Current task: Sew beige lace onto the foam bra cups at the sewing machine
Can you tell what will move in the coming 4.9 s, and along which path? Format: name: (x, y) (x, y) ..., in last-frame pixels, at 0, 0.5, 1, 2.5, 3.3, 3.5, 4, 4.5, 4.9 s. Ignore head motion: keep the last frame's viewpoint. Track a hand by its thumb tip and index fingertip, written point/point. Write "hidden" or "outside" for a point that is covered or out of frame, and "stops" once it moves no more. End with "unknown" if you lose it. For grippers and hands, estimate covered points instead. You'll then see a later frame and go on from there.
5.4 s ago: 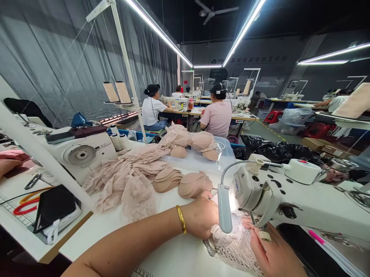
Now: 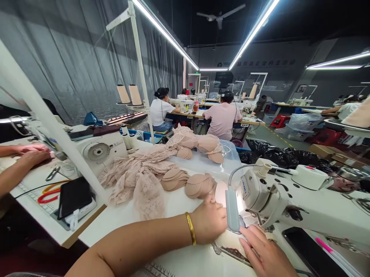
beige lace piece: (149, 196) (146, 211) (182, 276) (190, 264) (190, 264) outside (199, 211) (196, 221) (196, 220)
beige foam bra cup: (175, 178) (175, 178) (175, 178) (172, 177) (204, 271) (206, 255) (218, 235) (218, 239) (216, 235)
left hand: (220, 224)/(218, 226) (140, 206)/(132, 195) outside/(165, 257) (171, 170)/(174, 170) outside (206, 273)/(198, 250) (210, 247)/(206, 247) (217, 241)/(210, 239) (217, 238)/(209, 235)

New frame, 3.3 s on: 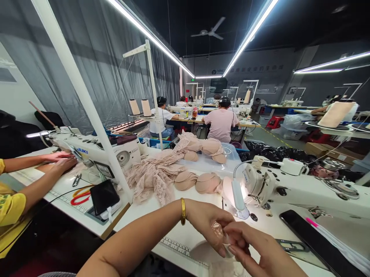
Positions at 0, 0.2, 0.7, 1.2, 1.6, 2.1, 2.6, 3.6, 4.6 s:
beige lace piece: (211, 262) (216, 246) (211, 203) (210, 209) (210, 209) (210, 208) (216, 207) (232, 215) (237, 215)
beige foam bra cup: (223, 240) (222, 230) (229, 222) (229, 226) (227, 224) (230, 223) (234, 223) (236, 219) (237, 213)
left hand: (235, 269)/(234, 244) (225, 232)/(217, 221) (224, 229)/(221, 229) (229, 224)/(223, 224) (228, 223)/(221, 221) (230, 221)/(223, 219) (232, 220)/(226, 221) (235, 216)/(232, 215) (231, 210)/(228, 208)
right hand: (229, 242)/(222, 234) (241, 230)/(230, 218) (238, 229)/(223, 225) (246, 226)/(234, 223) (245, 227)/(234, 226) (247, 227)/(238, 226) (254, 229)/(238, 224) (252, 222)/(236, 211) (252, 220)/(241, 215)

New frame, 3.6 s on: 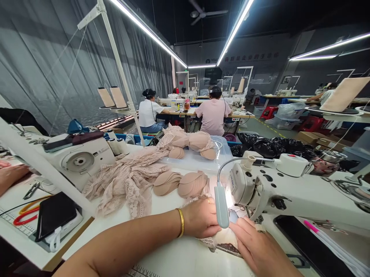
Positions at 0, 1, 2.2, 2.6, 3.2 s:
beige lace piece: (217, 227) (223, 226) outside outside (223, 273)
beige foam bra cup: (224, 227) (224, 221) outside outside outside
left hand: (221, 227)/(218, 226) (217, 219)/(213, 215) (180, 261)/(187, 258) (182, 260)/(188, 258) outside
right hand: (241, 235)/(223, 220) (241, 232)/(229, 226) unknown

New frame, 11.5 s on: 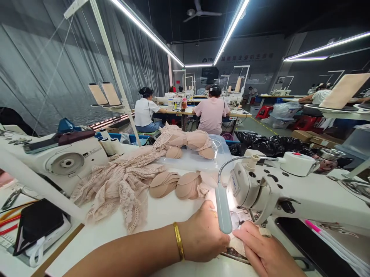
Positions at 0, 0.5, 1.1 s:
beige lace piece: (230, 227) (221, 204) (219, 194)
beige foam bra cup: (227, 219) (219, 196) (220, 191)
right hand: (246, 240)/(234, 239) (243, 234)/(229, 223) (243, 233)/(232, 230)

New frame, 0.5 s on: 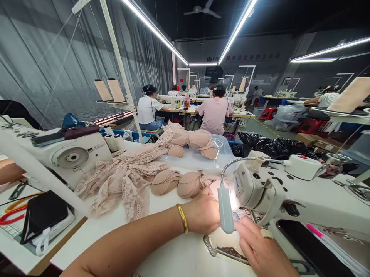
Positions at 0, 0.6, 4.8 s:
beige lace piece: (223, 204) (220, 194) hidden
beige lace piece: (136, 200) (136, 200) outside
left hand: (222, 221)/(215, 222) (212, 160)/(210, 165) outside/(204, 256)

